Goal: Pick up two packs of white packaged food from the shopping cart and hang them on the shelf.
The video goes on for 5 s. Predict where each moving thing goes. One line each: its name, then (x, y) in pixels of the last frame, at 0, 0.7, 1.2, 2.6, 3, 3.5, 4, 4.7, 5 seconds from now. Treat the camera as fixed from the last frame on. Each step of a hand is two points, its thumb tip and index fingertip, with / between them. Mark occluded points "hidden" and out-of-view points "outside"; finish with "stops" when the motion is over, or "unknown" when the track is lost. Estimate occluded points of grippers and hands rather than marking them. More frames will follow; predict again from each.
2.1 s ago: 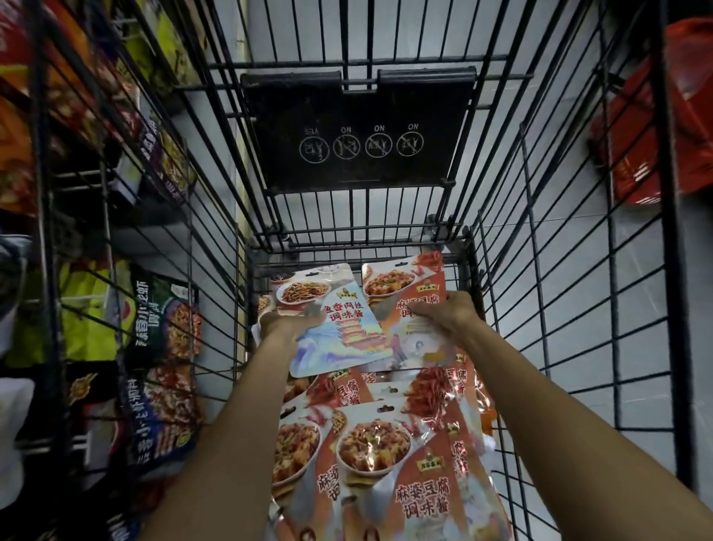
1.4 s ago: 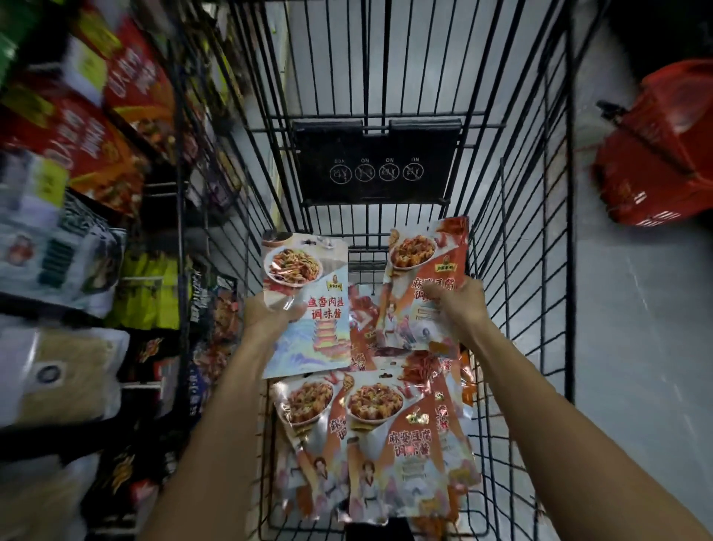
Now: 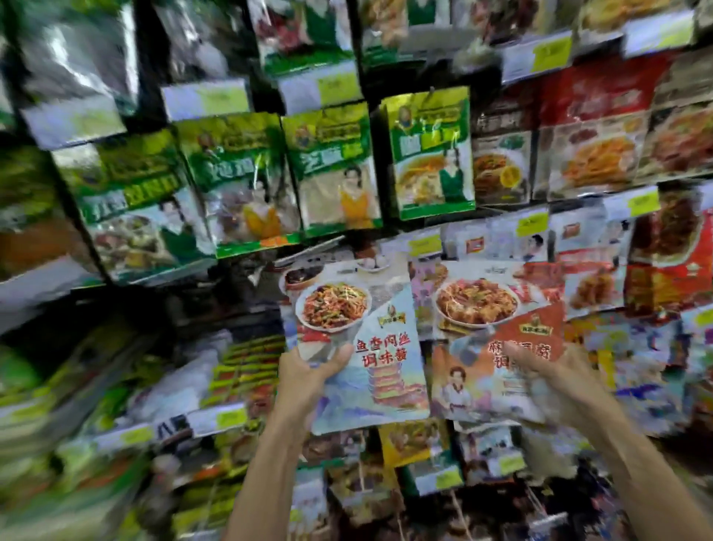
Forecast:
white and blue sauce packet: (359, 344) (318, 323) (324, 312) (318, 307) stops
orange mapo tofu sauce packet: (496, 340) (424, 326) (425, 331) (210, 358) (207, 341) (213, 337) (235, 319) (215, 310) (215, 310)
left hand: (352, 351)/(347, 338) (310, 330)/(306, 329) (321, 317)/(315, 315) (45, 116)/(31, 83) (70, 120)/(59, 89) (71, 124)/(53, 92) (72, 124)/(54, 95) (123, 270)/(135, 260) (279, 416)/(295, 416)
right hand: (506, 352)/(508, 354) (434, 332)/(432, 327) (434, 336)/(435, 330) (223, 358)/(227, 355) (209, 344)/(227, 335) (215, 328)/(230, 326) (238, 300)/(252, 306) (259, 337)/(265, 333) (385, 457)/(373, 468)

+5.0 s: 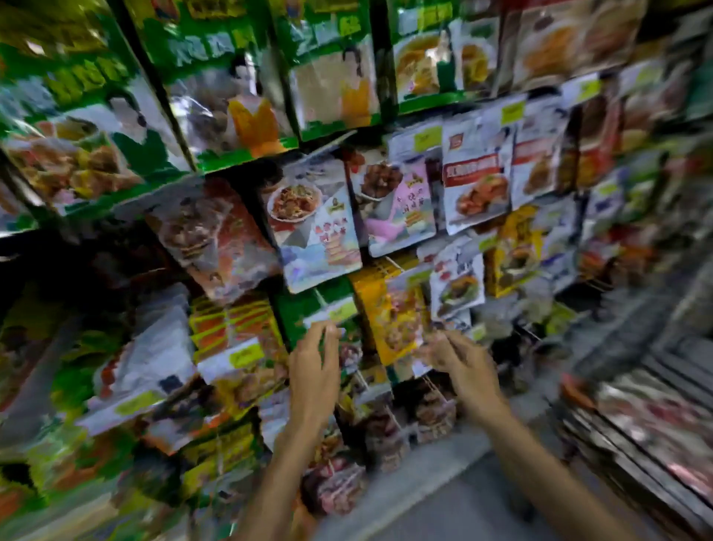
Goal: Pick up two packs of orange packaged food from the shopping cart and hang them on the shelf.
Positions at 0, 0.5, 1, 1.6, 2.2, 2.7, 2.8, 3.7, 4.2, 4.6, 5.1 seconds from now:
orange mapo tofu sauce packet: hidden (685, 473) (685, 473) (683, 475) (689, 472) outside outside (647, 228) (343, 279) (230, 293) (228, 275)
orange mapo tofu sauce packet: hidden (623, 425) (623, 425) (618, 423) (625, 423) (649, 404) (655, 386) (509, 201) (121, 265) outside outside
left hand: (335, 326)/(346, 324) (580, 432)/(590, 438) (656, 400)/(657, 405) (624, 426)/(603, 410) (635, 429)/(616, 420) (645, 407)/(636, 404) (651, 387)/(638, 385) (502, 205)/(476, 240) (109, 275)/(106, 336) outside outside
right hand: (436, 336)/(423, 349) outside outside (688, 480)/outside (690, 476)/(705, 495) (711, 464)/outside outside (651, 230)/(659, 242) (351, 279)/(351, 270) (236, 286)/(244, 284) (232, 269)/(241, 264)

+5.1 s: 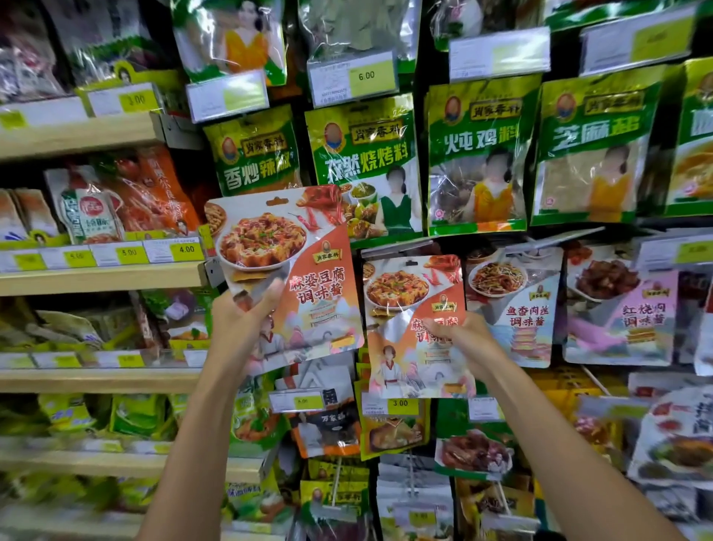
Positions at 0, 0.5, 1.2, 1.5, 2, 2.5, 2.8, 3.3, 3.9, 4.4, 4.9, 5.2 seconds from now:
orange mapo tofu sauce packet: (417, 326) (409, 309) (407, 278) (406, 258) (406, 258) hidden hidden hidden hidden hidden hidden hidden
orange mapo tofu sauce packet: (286, 277) (297, 285) (390, 344) (414, 359) (417, 328) (418, 326) (412, 323) (409, 308) (408, 293) (427, 293) hidden hidden
left hand: (280, 280)/(269, 309) (290, 289)/(275, 323) (382, 344)/(355, 381) (302, 241)/(302, 249) (358, 88)/(343, 53) (359, 81)/(342, 48) (358, 80)/(344, 49) (360, 81)/(346, 52) (356, 108)/(349, 80) (594, 439)/(592, 442) outside outside
right hand: (420, 321)/(428, 320) (417, 300)/(428, 299) (406, 345)/(404, 346) (427, 358)/(430, 362) (428, 326)/(428, 330) (427, 322)/(430, 327) (424, 320)/(427, 324) (424, 305)/(425, 310) (438, 317)/(442, 314) (684, 478)/(659, 487) outside outside

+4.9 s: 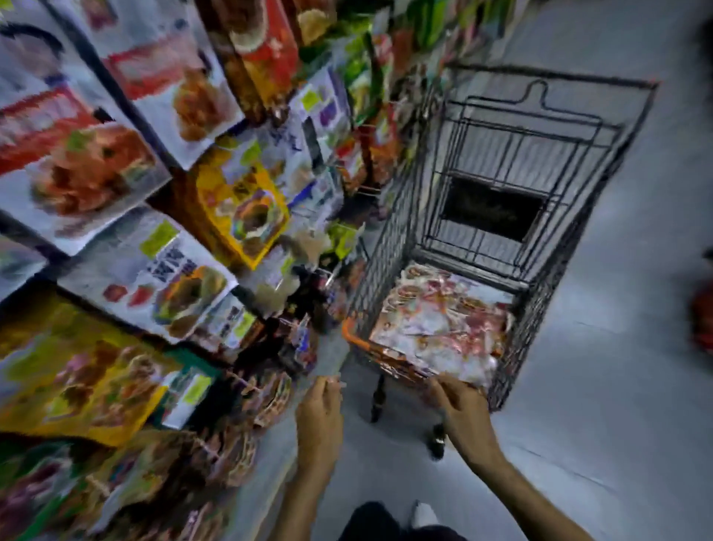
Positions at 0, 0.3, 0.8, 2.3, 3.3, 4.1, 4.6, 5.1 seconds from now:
orange mapo tofu sauce packet: (423, 312) (423, 312) (421, 303) (451, 294) (473, 319) (450, 238) (224, 228) hidden
orange mapo tofu sauce packet: hidden (395, 328) (395, 328) (395, 328) (404, 321) (342, 245) outside hidden
left hand: (331, 383)/(344, 383) (357, 311)/(361, 310) (377, 266)/(367, 255) (373, 256)/(372, 248) (411, 321)/(396, 315) (344, 252)/(339, 251) outside unknown
right hand: (430, 382)/(422, 398) (463, 344)/(454, 346) (437, 309)/(448, 313) (445, 304)/(448, 302) (467, 326)/(471, 325) (454, 253)/(457, 258) (248, 261)/(238, 240) unknown

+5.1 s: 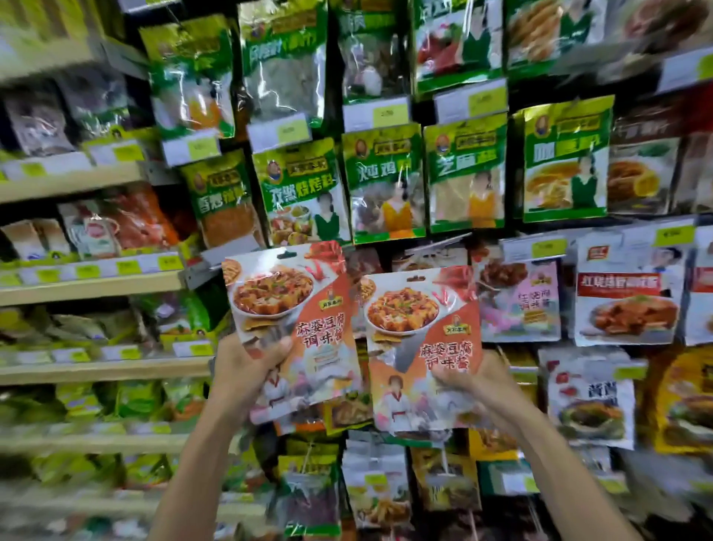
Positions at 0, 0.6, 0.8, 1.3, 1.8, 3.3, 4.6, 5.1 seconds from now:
orange mapo tofu sauce packet: (423, 348) (338, 317) (341, 317) (350, 306) (342, 287) hidden hidden hidden
orange mapo tofu sauce packet: (293, 329) (213, 307) (213, 306) (227, 306) (262, 311) (325, 306) (328, 311) hidden
left hand: (290, 340)/(284, 348) (226, 314)/(218, 319) (229, 315)/(225, 309) (241, 316)/(237, 315) (283, 325)/(276, 324) (281, 135)/(271, 110) (335, 255)/(341, 250) outside
right hand: (430, 370)/(432, 356) (342, 332)/(350, 325) (342, 331)/(352, 325) (357, 302)/(372, 312) (322, 321)/(326, 318) (356, 327)/(361, 322) (425, 357)/(425, 360) outside

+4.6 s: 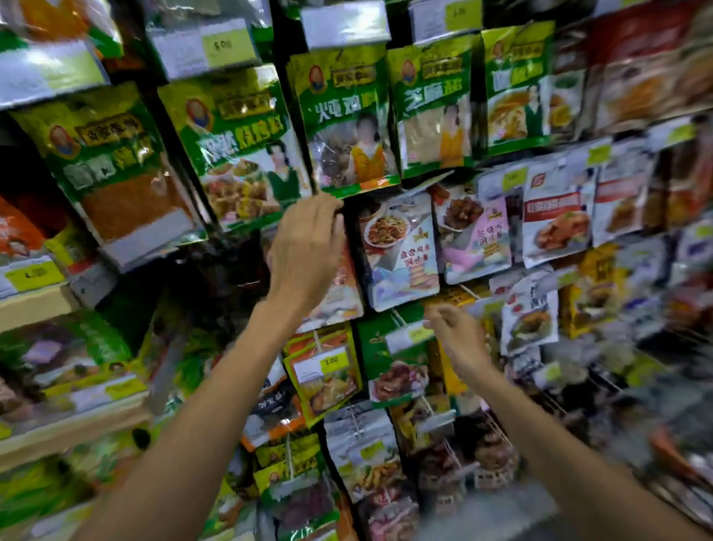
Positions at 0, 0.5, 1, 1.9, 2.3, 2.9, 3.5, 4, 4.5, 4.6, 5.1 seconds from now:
orange mapo tofu sauce packet: hidden hidden outside outside outside outside outside outside outside outside (431, 319)
orange mapo tofu sauce packet: hidden hidden outside outside outside outside outside outside (662, 268) (625, 257) (296, 324)
left hand: (334, 213)/(332, 208) (617, 429)/(630, 439) outside outside outside outside outside outside (635, 279)/(626, 280) (592, 272)/(589, 281) (281, 328)/(272, 354)
right hand: (430, 311)/(426, 314) outside outside outside outside outside outside outside outside outside (441, 321)/(445, 315)

